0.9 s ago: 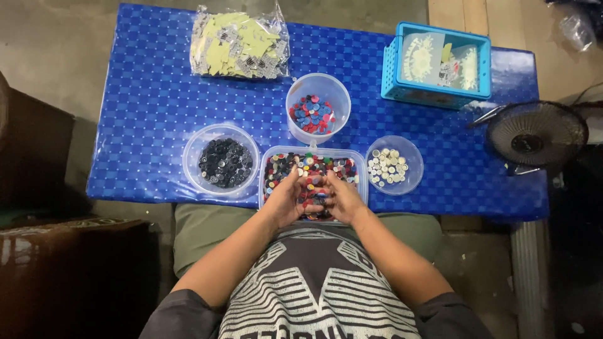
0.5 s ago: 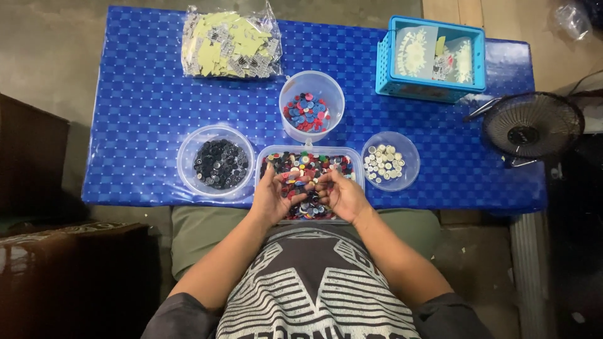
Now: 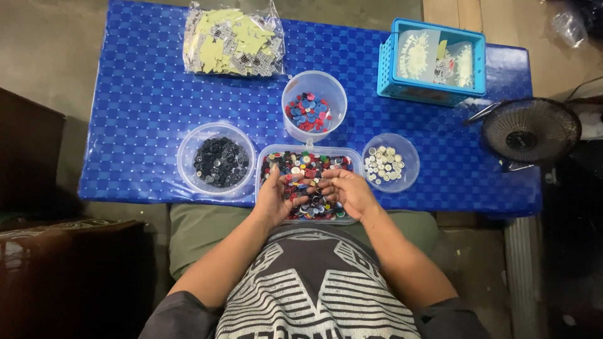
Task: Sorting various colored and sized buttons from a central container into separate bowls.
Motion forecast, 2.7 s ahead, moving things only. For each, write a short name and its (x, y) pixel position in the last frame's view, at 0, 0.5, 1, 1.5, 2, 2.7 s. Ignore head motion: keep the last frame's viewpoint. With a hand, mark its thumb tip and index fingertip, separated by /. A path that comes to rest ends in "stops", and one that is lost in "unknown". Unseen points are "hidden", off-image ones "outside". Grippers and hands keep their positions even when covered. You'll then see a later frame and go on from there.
left hand: (268, 166)/(296, 175) (273, 167)/(300, 176) (273, 169)/(301, 177) (276, 168)/(303, 176) (270, 163)/(309, 169) (273, 163)/(311, 170)
right hand: (333, 180)/(324, 174) (338, 131)/(331, 121) (335, 92)/(326, 87) (276, 137)/(273, 124) (319, 183)/(315, 177) (318, 187)/(318, 181)

